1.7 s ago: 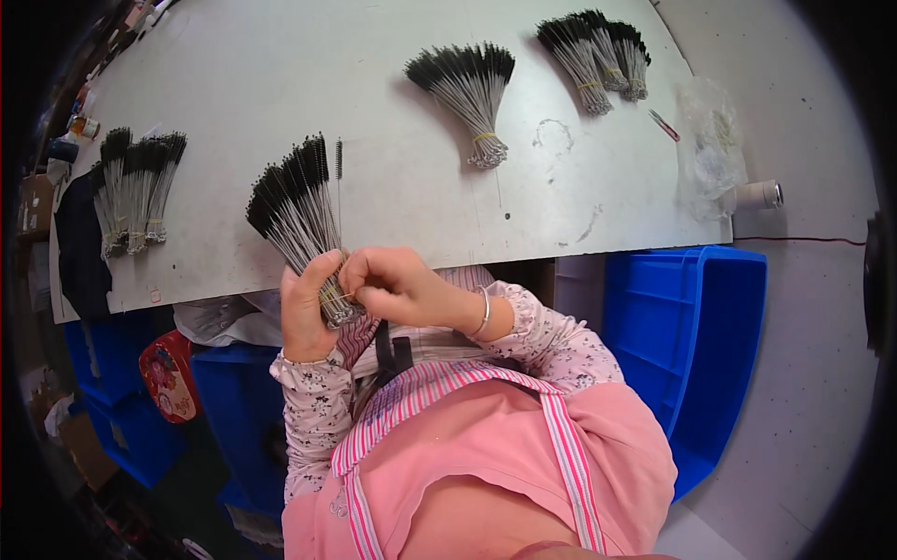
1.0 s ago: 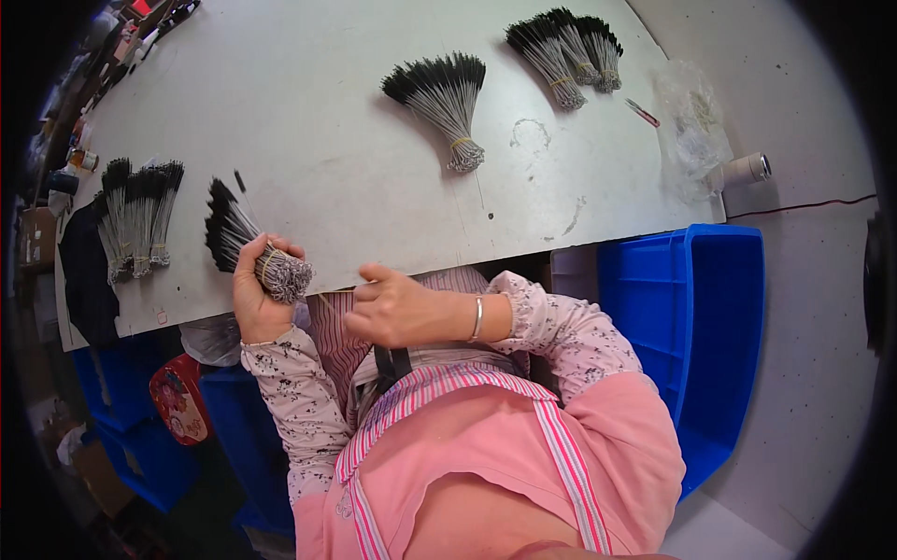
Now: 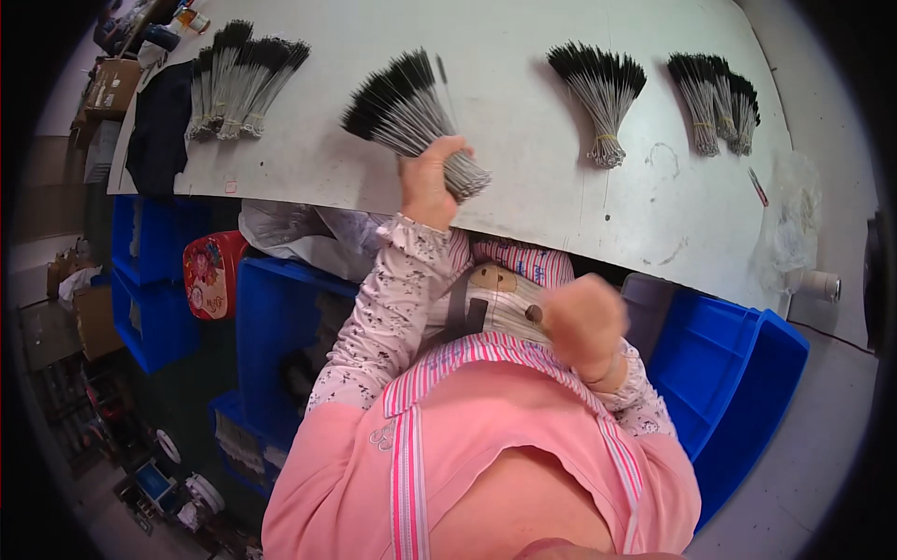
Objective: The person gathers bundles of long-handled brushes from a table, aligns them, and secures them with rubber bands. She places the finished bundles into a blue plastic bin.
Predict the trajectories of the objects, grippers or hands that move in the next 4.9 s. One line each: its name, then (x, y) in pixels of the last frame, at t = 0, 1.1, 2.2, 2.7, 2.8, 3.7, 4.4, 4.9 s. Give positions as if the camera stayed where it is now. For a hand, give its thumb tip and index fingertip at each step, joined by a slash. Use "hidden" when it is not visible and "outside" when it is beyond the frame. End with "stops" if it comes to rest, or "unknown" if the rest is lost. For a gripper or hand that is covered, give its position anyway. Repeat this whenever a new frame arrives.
large bundle of black-tipped wire brushes: (413, 123) (387, 115) (380, 120) (384, 121) (382, 120) (372, 119) (361, 112) (360, 115)
left hand: (451, 134)/(448, 135) (406, 136)/(390, 116) (381, 138)/(318, 116) (368, 128)/(333, 110) (367, 127)/(333, 110) (382, 111)/(374, 108) (395, 123)/(386, 119) (411, 158)/(405, 136)
right hand: (552, 295)/(548, 285) (564, 129)/(568, 115) (438, 178)/(423, 145) (442, 187)/(434, 154) (444, 186)/(436, 155) (460, 191)/(461, 156) (451, 182)/(452, 145) (435, 193)/(437, 155)

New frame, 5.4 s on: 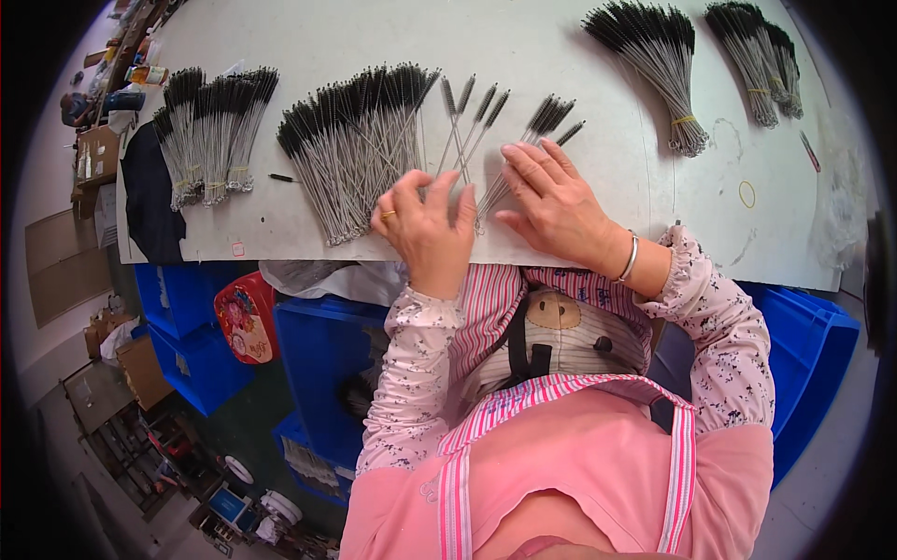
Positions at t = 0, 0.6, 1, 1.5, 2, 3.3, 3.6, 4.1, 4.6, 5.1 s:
small bunch of black-tipped wire brushes: (524, 151) (523, 140) (515, 129) (511, 129) (520, 134) (566, 146) stops
left hand: (464, 190)/(451, 175) (485, 182)/(472, 175) (494, 185)/(488, 176) (389, 164)/(354, 161) (369, 162)/(354, 162) (378, 152)/(369, 150) (366, 152)/(355, 146) (408, 163)/(393, 151) (386, 168)/(378, 152) (413, 164)/(397, 152)
right hand: (507, 215)/(508, 169) (520, 204)/(520, 170) (522, 197)/(525, 153) (458, 212)/(445, 162) (449, 205)/(429, 157) (483, 148)/(503, 149) (506, 138)/(524, 146) (477, 156)/(476, 146) (460, 160)/(450, 146) (469, 168)/(467, 145)

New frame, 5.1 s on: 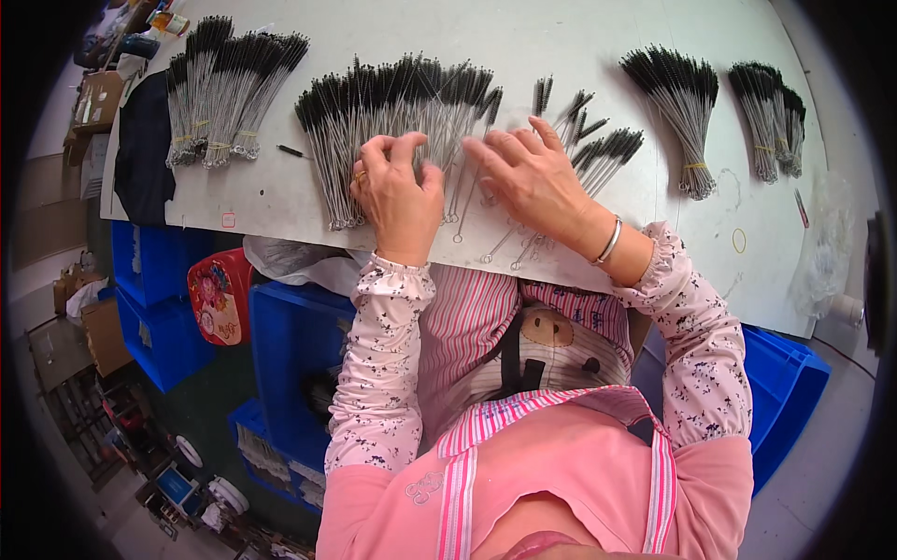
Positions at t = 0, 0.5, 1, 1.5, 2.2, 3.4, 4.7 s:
large bundle of black-tipped wire brushes: (390, 126) (390, 104) (387, 117) (384, 120) (394, 128) (384, 144) (401, 139)
left hand: (433, 163)/(419, 147) (455, 176)/(447, 173) (426, 179)/(418, 167) (423, 178)/(416, 166) (423, 166)/(411, 161) (417, 173)/(413, 162) (411, 181)/(413, 174)
right hand: (490, 177)/(492, 154) (484, 176)/(477, 149) (476, 186)/(481, 158) (495, 173)/(490, 155) (501, 225)/(511, 193) (446, 231)/(449, 178) (517, 169)/(532, 180)

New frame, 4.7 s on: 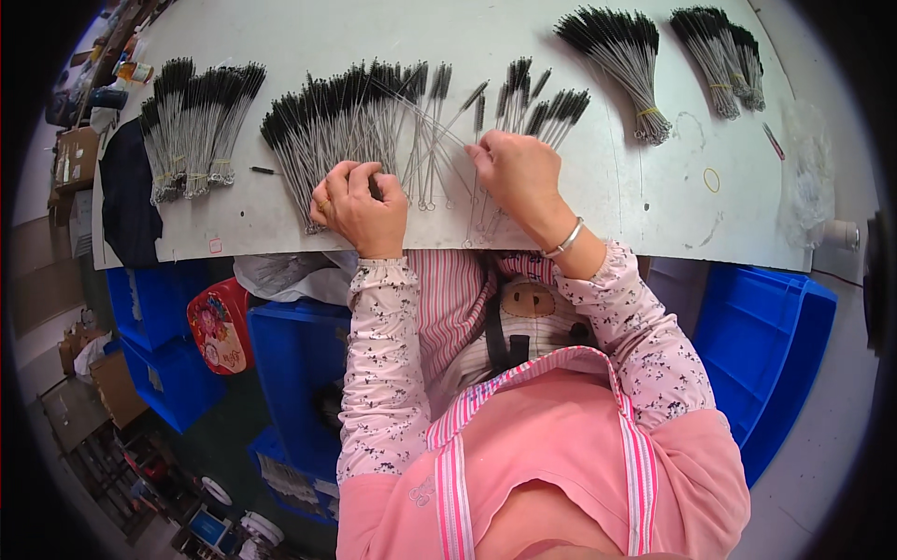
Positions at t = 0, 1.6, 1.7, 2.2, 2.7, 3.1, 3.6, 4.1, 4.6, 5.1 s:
single black-tipped wire brush: (443, 127) (484, 145) (484, 144) (469, 167) (474, 173) (488, 199) (489, 166) hidden hidden hidden
single black-tipped wire brush: hidden (415, 110) (410, 112) (462, 174) (467, 174) (479, 199) (481, 164) hidden hidden hidden
left hand: (377, 178)/(378, 171) (415, 108)/(411, 110) (411, 109)/(407, 111) (461, 153)/(463, 166) (466, 153)/(467, 165) (475, 177)/(481, 193) (484, 148)/(488, 161) (411, 231)/(400, 224) (394, 363)/(393, 365) (375, 358)/(386, 364)
right hand: (474, 148)/(491, 156) (489, 128)/(489, 134) (488, 128)/(488, 133) (471, 135)/(469, 143) (472, 138)/(472, 147) (480, 160)/(478, 168) (485, 132)/(480, 137) (576, 163)/(575, 159) (550, 186)/(566, 166) (561, 220)/(554, 162)

